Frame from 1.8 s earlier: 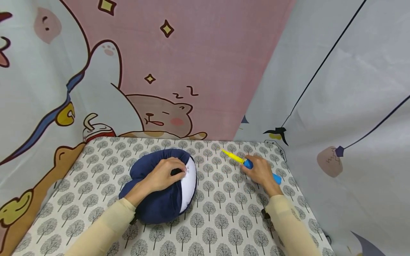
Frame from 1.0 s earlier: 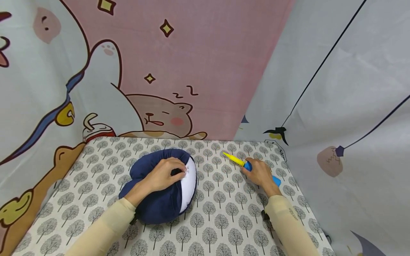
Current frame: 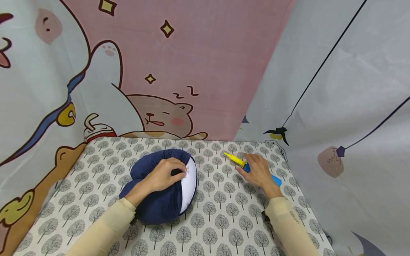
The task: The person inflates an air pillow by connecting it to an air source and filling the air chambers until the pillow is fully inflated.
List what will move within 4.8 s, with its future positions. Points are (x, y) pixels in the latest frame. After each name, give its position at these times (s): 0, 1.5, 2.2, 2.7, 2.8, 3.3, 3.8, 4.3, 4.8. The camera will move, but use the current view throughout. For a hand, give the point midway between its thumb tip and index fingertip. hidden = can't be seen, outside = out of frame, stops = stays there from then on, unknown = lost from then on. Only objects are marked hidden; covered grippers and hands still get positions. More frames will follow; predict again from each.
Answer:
right hand: (245, 161) (195, 167) (194, 169) (193, 169) (193, 169) (193, 171) (192, 170) stops

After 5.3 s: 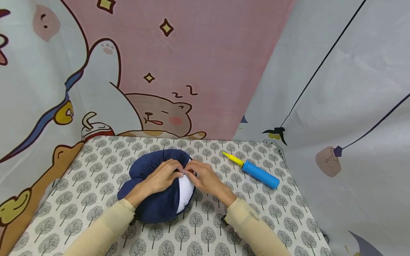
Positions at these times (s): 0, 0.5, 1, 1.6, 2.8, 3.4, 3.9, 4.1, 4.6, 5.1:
left hand: (187, 174) (185, 173) (186, 174) (190, 177) (189, 175) (194, 173) (186, 180) (182, 187) (176, 201) (175, 200)
right hand: (188, 173) (187, 173) (187, 174) (194, 178) (194, 180) (198, 177) (195, 177) (195, 176) (197, 177) (204, 183)

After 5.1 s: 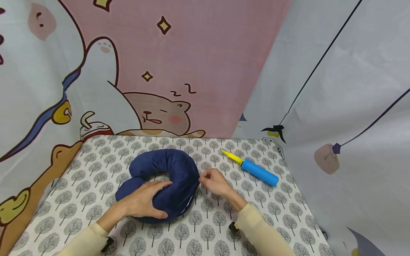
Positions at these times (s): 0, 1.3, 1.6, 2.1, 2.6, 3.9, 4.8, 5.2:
left hand: (174, 199) (173, 201) (172, 202) (172, 203) (172, 203) (195, 158) (194, 163) (193, 162)
right hand: (204, 182) (206, 170) (206, 164) (201, 163) (200, 163) (200, 162) (204, 166) (205, 176)

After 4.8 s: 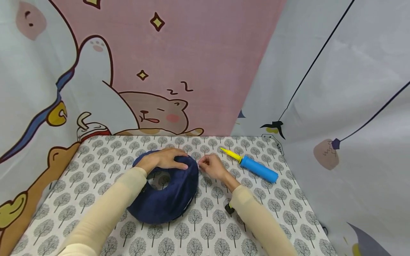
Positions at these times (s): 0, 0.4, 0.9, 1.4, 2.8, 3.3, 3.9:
navy U-shaped inflatable neck pillow: (167, 191) (167, 191) (167, 191) (169, 190) (173, 188) (173, 187) (173, 183)
left hand: (193, 162) (192, 161) (192, 160) (197, 165) (200, 166) (202, 171) (195, 160)
right hand: (203, 165) (204, 175) (204, 183) (207, 174) (211, 188) (212, 181) (209, 167)

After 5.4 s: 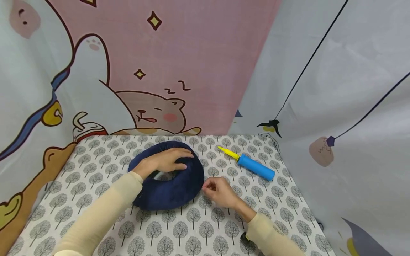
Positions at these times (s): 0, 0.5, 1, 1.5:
navy U-shaped inflatable neck pillow: (172, 182) (172, 176) (173, 174) (174, 173)
left hand: (195, 163) (190, 187) stops
right hand: (206, 191) (210, 182) (213, 180) (213, 184)

